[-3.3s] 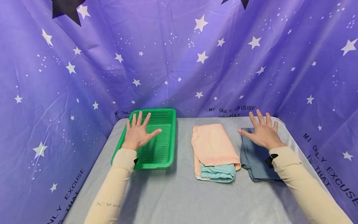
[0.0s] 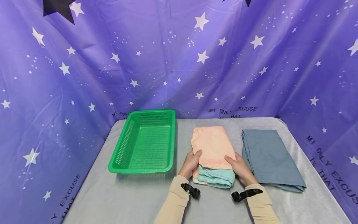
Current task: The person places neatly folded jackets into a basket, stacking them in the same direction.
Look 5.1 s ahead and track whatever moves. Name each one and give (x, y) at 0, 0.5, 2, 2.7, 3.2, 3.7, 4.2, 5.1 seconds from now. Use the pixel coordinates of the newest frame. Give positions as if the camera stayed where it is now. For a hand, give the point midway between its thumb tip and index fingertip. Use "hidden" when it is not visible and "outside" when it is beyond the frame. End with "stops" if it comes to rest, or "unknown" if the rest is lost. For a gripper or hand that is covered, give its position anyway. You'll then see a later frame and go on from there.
folded peach and mint jacket: (213, 156) (213, 156) (209, 155) (197, 145) (185, 138) (172, 136) (161, 135) (153, 136)
left hand: (204, 150) (205, 152) (201, 145) (186, 135) (174, 128) (161, 126) (149, 126) (144, 129)
right hand: (230, 153) (229, 154) (228, 147) (215, 139) (202, 133) (189, 131) (176, 131) (167, 132)

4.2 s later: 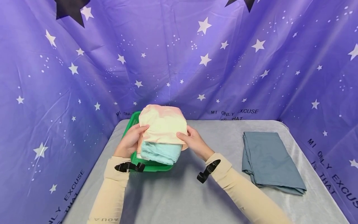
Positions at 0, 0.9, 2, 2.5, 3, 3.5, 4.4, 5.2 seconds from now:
folded peach and mint jacket: (163, 134) (155, 135) (154, 137) (153, 138) (153, 140) (153, 143) stops
left hand: (152, 125) (147, 128) (148, 132) (145, 132) (149, 132) (151, 140) (148, 143) (143, 130)
right hand: (178, 130) (169, 132) (168, 130) (167, 132) (166, 137) (161, 152) (165, 160) (180, 144)

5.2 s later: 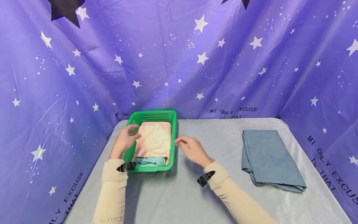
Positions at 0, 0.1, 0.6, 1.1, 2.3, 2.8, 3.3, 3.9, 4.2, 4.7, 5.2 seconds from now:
folded blue-gray jacket: (271, 159) (271, 159) (271, 159) (271, 159) (268, 158) (269, 158) (269, 158) (267, 158) (266, 158) (263, 157) (255, 152)
left hand: (141, 130) (144, 129) (183, 141) (225, 156) (252, 161) (253, 157) (253, 156) (252, 157) (252, 157) (249, 157) (240, 149)
right hand: (179, 143) (187, 141) (233, 141) (270, 145) (303, 169) (302, 167) unknown

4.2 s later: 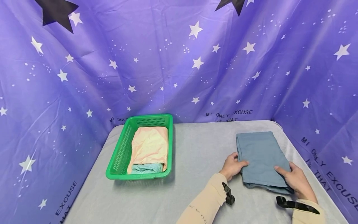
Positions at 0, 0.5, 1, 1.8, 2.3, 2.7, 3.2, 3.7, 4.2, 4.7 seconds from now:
folded blue-gray jacket: (262, 161) (260, 160) (252, 155) (238, 151) (230, 150) (223, 149) (215, 146) (205, 144) (195, 142) (186, 141)
left hand: (249, 159) (246, 160) (237, 152) (224, 146) (218, 144) (211, 142) (199, 139) (190, 137) (181, 135) (174, 134)
right hand: (283, 164) (280, 162) (271, 159) (254, 153) (247, 151) (241, 148) (233, 146) (224, 144) (216, 144) (207, 143)

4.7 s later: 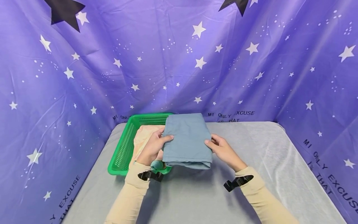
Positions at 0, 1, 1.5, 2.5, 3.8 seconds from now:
folded blue-gray jacket: (187, 140) (166, 136) (156, 138) (150, 140) (151, 144)
left hand: (175, 132) (153, 130) (145, 131) (137, 132) (139, 138)
right hand: (208, 142) (186, 139) (175, 140) (170, 140) (165, 145)

